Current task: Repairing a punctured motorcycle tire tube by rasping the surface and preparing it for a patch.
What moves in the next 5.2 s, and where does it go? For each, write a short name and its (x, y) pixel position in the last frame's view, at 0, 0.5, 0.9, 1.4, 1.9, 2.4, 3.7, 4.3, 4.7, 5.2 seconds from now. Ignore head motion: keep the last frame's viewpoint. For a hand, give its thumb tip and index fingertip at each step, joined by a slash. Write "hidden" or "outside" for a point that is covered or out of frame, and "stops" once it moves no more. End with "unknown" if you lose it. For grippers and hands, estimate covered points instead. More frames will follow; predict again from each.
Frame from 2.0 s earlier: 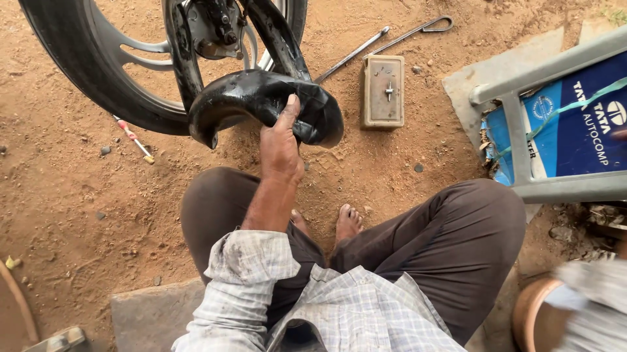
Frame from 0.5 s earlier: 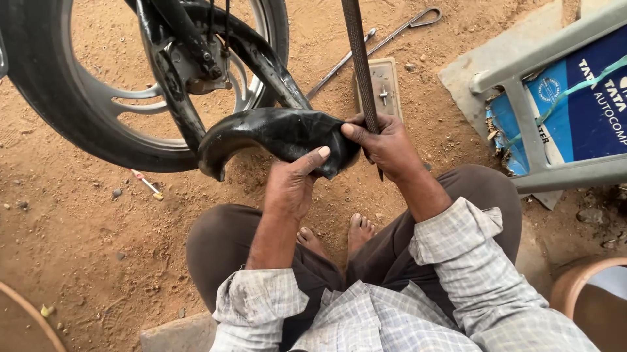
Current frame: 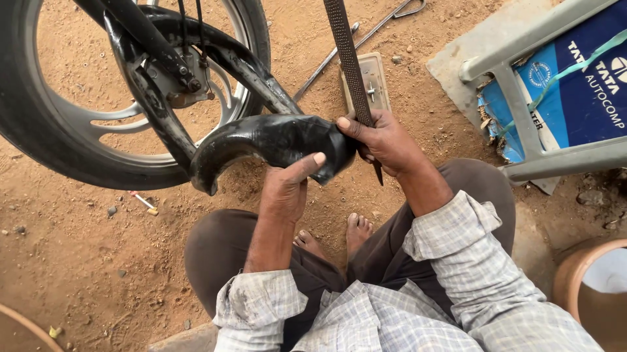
black rubber inner tube: (266, 136) (272, 134) (277, 132) (281, 130) (257, 126) (251, 128) (264, 132) (265, 133) (261, 129) (267, 134)
long metal rasp file: (351, 68) (357, 67) (352, 73) (351, 73) (367, 66) (385, 86) (339, 66) (335, 68) (347, 125) (365, 170)
left hand: (323, 161)/(313, 136) (328, 162)/(321, 141) (328, 161)/(324, 138) (328, 160)/(328, 142) (321, 144)/(308, 121) (321, 146)/(309, 117) (342, 160)/(336, 132) (337, 158)/(331, 133) stops
right hand: (344, 121)/(344, 128) (340, 120)/(346, 120) (339, 119)/(342, 121) (339, 119)/(341, 124) (358, 118)/(361, 119) (403, 169)/(393, 146) (364, 162)/(372, 127) (360, 163)/(366, 127) (369, 195)/(373, 165) (383, 218)/(386, 191)

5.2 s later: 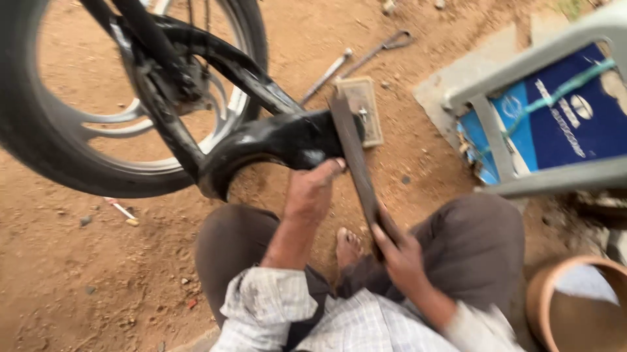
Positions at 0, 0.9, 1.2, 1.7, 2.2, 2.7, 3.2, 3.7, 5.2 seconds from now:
black rubber inner tube: (271, 138) (270, 139) (263, 138) (264, 136) (262, 137) (272, 136) (277, 138) (276, 136) (255, 135)
long metal rasp file: (361, 178) (363, 125) (347, 144) (353, 173) (363, 193) (367, 179) (370, 128) (360, 93) (365, 161)
left hand: (338, 161)/(332, 135) (339, 161)/(333, 138) (338, 161)/(336, 138) (332, 160)/(329, 138) (334, 163)/(330, 138) (337, 166)/(332, 140) (339, 170)/(336, 143) (334, 172)/(333, 146) (317, 152)/(303, 125)
right hand: (378, 224)/(380, 198) (378, 198)/(381, 169) (364, 203)/(366, 175) (371, 222)/(372, 196) (377, 230)/(377, 205) (382, 226)/(383, 199) (382, 196)/(383, 169) (371, 175)/(372, 146) (381, 219)/(381, 192)

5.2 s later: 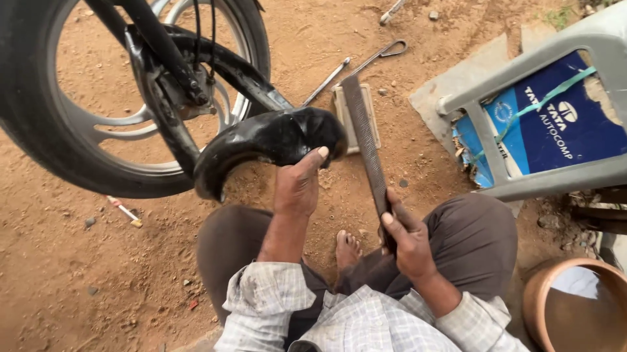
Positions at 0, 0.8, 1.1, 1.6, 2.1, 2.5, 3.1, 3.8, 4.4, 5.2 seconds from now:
black rubber inner tube: (265, 137) (274, 140) (272, 134) (283, 131) (286, 131) (281, 135) (280, 141) (268, 137) (265, 140) (269, 136)
long metal rasp file: (370, 164) (360, 118) (357, 160) (383, 119) (403, 83) (400, 91) (393, 93) (371, 189) (360, 179) (349, 135)
left hand: (324, 153)/(311, 128) (334, 158)/(323, 131) (336, 157)/(328, 138) (339, 168)/(335, 144) (334, 165)/(329, 141) (331, 167)/(322, 139) (335, 167)/(330, 140) (324, 160)/(312, 136) (326, 157)/(317, 132) (337, 157)/(330, 135)
right hand: (386, 221)/(386, 195) (373, 186)/(376, 158) (371, 210)/(372, 184) (374, 179)/(372, 162) (372, 145)/(370, 129) (369, 149)/(367, 148) (370, 145)/(370, 142) (390, 235)/(392, 206) (376, 220)/(379, 191) (366, 199)/(369, 171)

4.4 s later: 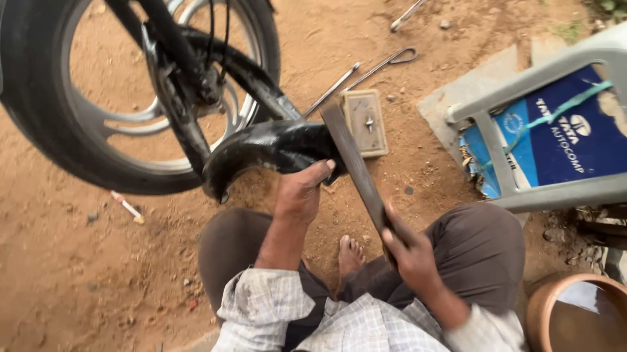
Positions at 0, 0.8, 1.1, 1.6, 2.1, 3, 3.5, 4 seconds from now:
long metal rasp file: (363, 186) (354, 142) (368, 145) (360, 97) (352, 89) (371, 189) (368, 161) (357, 98)
left hand: (331, 163)/(323, 137) (341, 163)/(335, 141) stops
right hand: (379, 227)/(382, 198) (370, 206)/(373, 178) (384, 204)/(388, 175) (374, 173)/(377, 145) (364, 166)/(367, 139) (388, 228)/(390, 201) (385, 209)/(387, 184) (370, 168)/(374, 140)

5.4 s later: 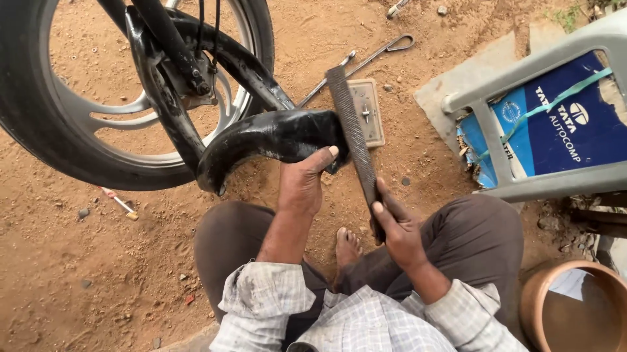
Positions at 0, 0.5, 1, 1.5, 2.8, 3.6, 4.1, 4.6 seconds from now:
long metal rasp file: (359, 154) (370, 167) (348, 97) (328, 82) (349, 95) (360, 183) (373, 144) (357, 87)
right hand: (376, 204)/(378, 179) (385, 218)/(385, 192) (361, 165)/(363, 138) (357, 165)/(358, 137) (365, 171)/(368, 144) (377, 217)/(379, 196) (385, 197)/(385, 174) (369, 169)/(372, 142)

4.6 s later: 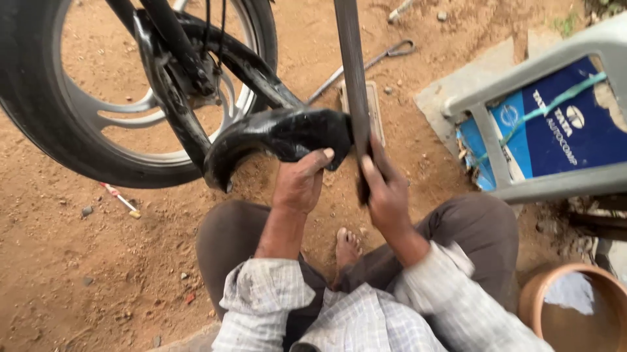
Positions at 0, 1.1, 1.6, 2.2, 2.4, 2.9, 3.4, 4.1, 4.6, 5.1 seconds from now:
long metal rasp file: (356, 90) (339, 86) (342, 109) (332, 109) (353, 98) (341, 70) (344, 110) (354, 146) (355, 152) (365, 186)
left hand: (331, 155)/(323, 130) (332, 154)/(326, 133) (339, 155)/(333, 132) (332, 154)/(325, 132) (327, 154)/(317, 127) (331, 152)/(323, 128) (339, 158)/(336, 134) (335, 155)/(324, 127) (347, 158)/(336, 131) (336, 155)/(323, 127)
right hand: (368, 172)/(371, 145) (354, 166)/(359, 138) (359, 182)/(364, 154) (354, 180)/(358, 152) (369, 179)/(375, 151) (356, 152)/(360, 125) (363, 175)/(365, 151) (372, 197)/(372, 172) (370, 199)/(370, 175) (383, 226)/(383, 201)

